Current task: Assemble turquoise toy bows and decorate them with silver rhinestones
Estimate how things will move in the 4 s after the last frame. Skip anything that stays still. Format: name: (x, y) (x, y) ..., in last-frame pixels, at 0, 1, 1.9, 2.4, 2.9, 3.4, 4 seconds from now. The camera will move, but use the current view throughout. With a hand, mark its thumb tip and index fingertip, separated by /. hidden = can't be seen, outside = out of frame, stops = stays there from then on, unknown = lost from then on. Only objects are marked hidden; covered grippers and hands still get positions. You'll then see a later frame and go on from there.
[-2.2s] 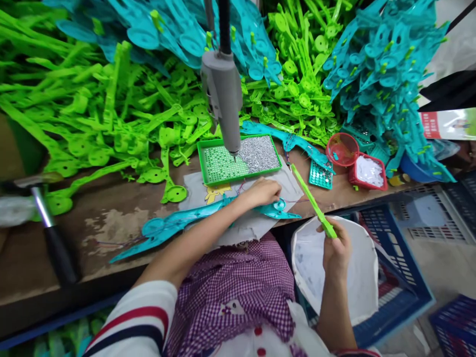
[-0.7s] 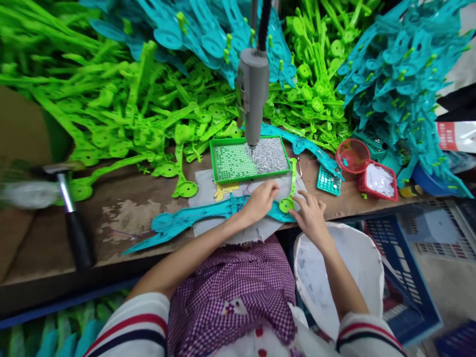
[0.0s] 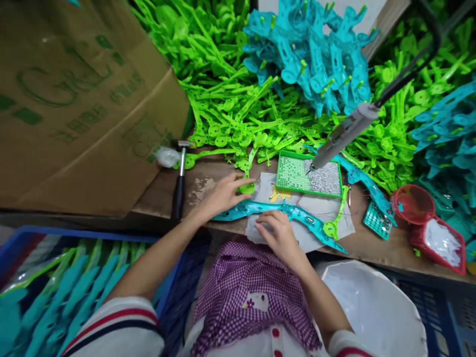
turquoise toy bow body: (281, 210) (263, 205) (275, 214) (276, 213) (273, 215) (270, 213) (268, 218)
green bow limb with round end: (247, 175) (188, 204) (211, 194) (213, 189) (208, 191) (208, 190) (216, 195)
left hand: (253, 194)/(256, 180) (216, 236)/(211, 216) (236, 213)/(229, 201) (248, 211)/(252, 208) (236, 217)/(245, 216) (224, 218)/(230, 209) (227, 205)/(231, 197)
right hand: (253, 222)/(250, 219) (255, 194)/(252, 195) (256, 204)/(254, 207) (266, 210)/(265, 210) (224, 214)/(224, 199) (226, 214)/(228, 217) (220, 180)/(223, 185)

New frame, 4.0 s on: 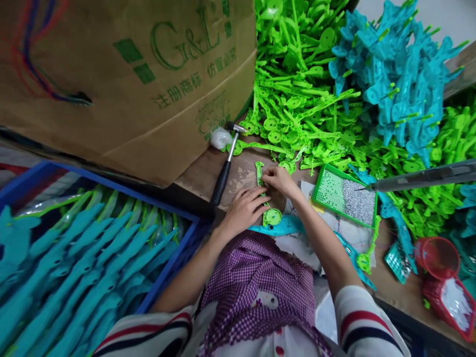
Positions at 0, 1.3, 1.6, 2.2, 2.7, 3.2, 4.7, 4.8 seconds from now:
left hand: (268, 207)/(272, 199) (267, 208)/(272, 198) (256, 184)/(259, 178) (258, 179)/(259, 180) stops
right hand: (265, 179)/(265, 184) (270, 180)/(271, 181) (262, 184)/(262, 185) (265, 192)/(268, 186) (269, 188)/(268, 191) (267, 192)/(266, 193) (262, 200)/(267, 203) (262, 201)/(268, 204)

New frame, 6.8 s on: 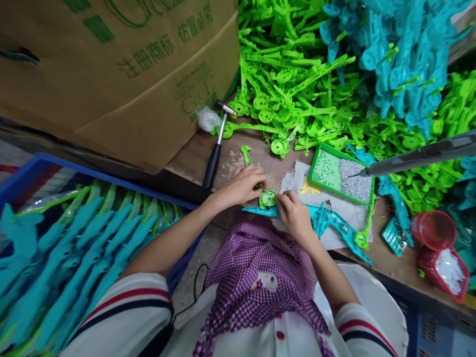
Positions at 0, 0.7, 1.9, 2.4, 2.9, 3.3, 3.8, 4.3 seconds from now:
left hand: (262, 189)/(264, 189) (259, 192)/(275, 198) (261, 195)/(283, 203) (260, 197)/(283, 204) (259, 197)/(283, 204) (262, 197)/(284, 204) (266, 199)/(285, 203) (260, 192)/(282, 190)
right hand: (278, 202)/(274, 198) (281, 202)/(280, 201) (289, 205)/(287, 204) (290, 201)/(289, 202) (306, 203)/(304, 205) (306, 204)/(306, 209) (305, 205)/(306, 209) (293, 204)/(292, 200)

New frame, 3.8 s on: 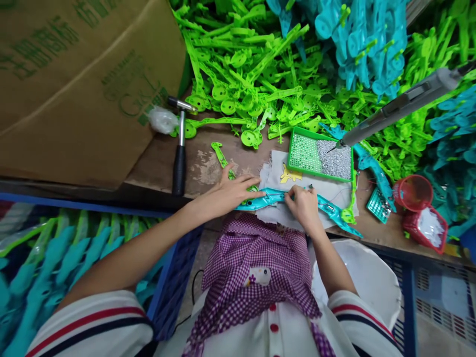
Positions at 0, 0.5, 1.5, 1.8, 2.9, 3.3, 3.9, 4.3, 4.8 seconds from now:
green bow limb with round end: (231, 176) (232, 176) (229, 178) (230, 177) (229, 171) (228, 171) (231, 178) (224, 160) (224, 160)
left hand: (244, 195)/(266, 195) (236, 189)/(259, 183) (196, 136)/(201, 130) (214, 169)/(217, 164) (219, 163)/(221, 157) (220, 164)/(222, 159) (218, 163)/(217, 153) (282, 118)/(287, 115) (342, 64)/(343, 66)
right hand: (287, 193)/(289, 197) (271, 194)/(270, 191) (260, 201)/(255, 198) (252, 192)/(248, 190) (227, 171)/(230, 170) (228, 170)/(229, 170) (242, 195)/(237, 189) (269, 201)/(262, 201) (290, 203)/(284, 205)

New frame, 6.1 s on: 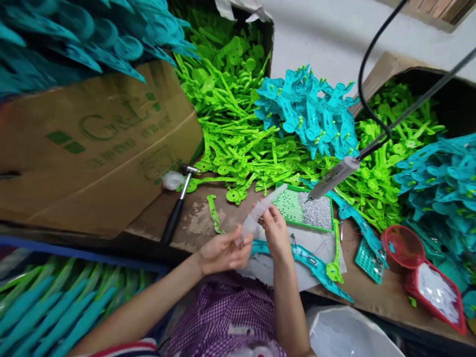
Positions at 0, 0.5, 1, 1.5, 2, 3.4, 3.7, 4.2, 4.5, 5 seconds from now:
green bow limb with round end: (215, 217) (215, 217) (216, 228) (216, 227) (216, 226) (215, 225) (216, 224) (219, 226) (212, 224) (204, 222)
translucent curved plastic strip: (257, 211) (186, 231) (178, 219) (192, 219) (199, 219) (207, 222) (208, 222) (208, 227) (199, 226) (199, 226)
left hand: (244, 224)/(248, 245) (212, 251)/(210, 239) (209, 235)/(205, 231) (218, 238)/(210, 236) (220, 237)/(211, 235) (209, 215)/(211, 206) (210, 215)/(213, 208) (212, 214)/(217, 205) (191, 202)/(190, 190) (212, 187)/(216, 176)
right hand: (264, 215)/(262, 208) (242, 233)/(243, 221) (231, 241)/(227, 238) (230, 241)/(227, 237) (229, 241)/(227, 237) (228, 247)/(222, 237) (227, 247)/(222, 237) (232, 246)/(227, 237) (239, 244)/(235, 235) (235, 253)/(229, 246)

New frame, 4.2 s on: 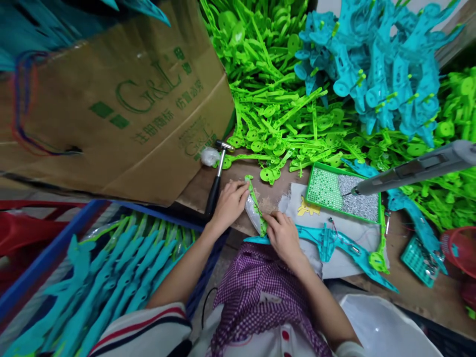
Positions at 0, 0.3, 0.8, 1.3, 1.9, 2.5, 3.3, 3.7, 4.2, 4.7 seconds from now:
green bow limb with round end: (257, 206) (253, 207) (249, 208) (250, 212) (250, 212) (241, 210) (246, 211) (246, 215) (253, 215) (255, 216)
translucent curved plastic strip: (252, 212) (245, 212) (245, 212) (245, 212) (245, 212) (239, 214) (244, 215) (244, 219) (252, 219) (254, 220)
green bow limb cover: (276, 168) (276, 168) (276, 168) (278, 173) (283, 193) (256, 205) (258, 206) (258, 208) (265, 209) (266, 210)
left hand: (247, 191)/(251, 182) (228, 177)/(225, 165) (246, 163)/(249, 151) (274, 187)/(272, 172) (262, 228)/(268, 223) (246, 191)/(251, 180) (250, 189)/(254, 180) (251, 190)/(254, 182) (257, 196)/(259, 188) (257, 195)/(259, 188)
right hand: (268, 224)/(262, 215) (276, 225)/(271, 215) (274, 235)/(267, 227) (280, 235)/(273, 229) (280, 215)/(276, 210) (262, 220)/(260, 216) (263, 219)/(262, 212) (267, 236)/(260, 224) (280, 244)/(270, 229) (275, 243)/(269, 231)

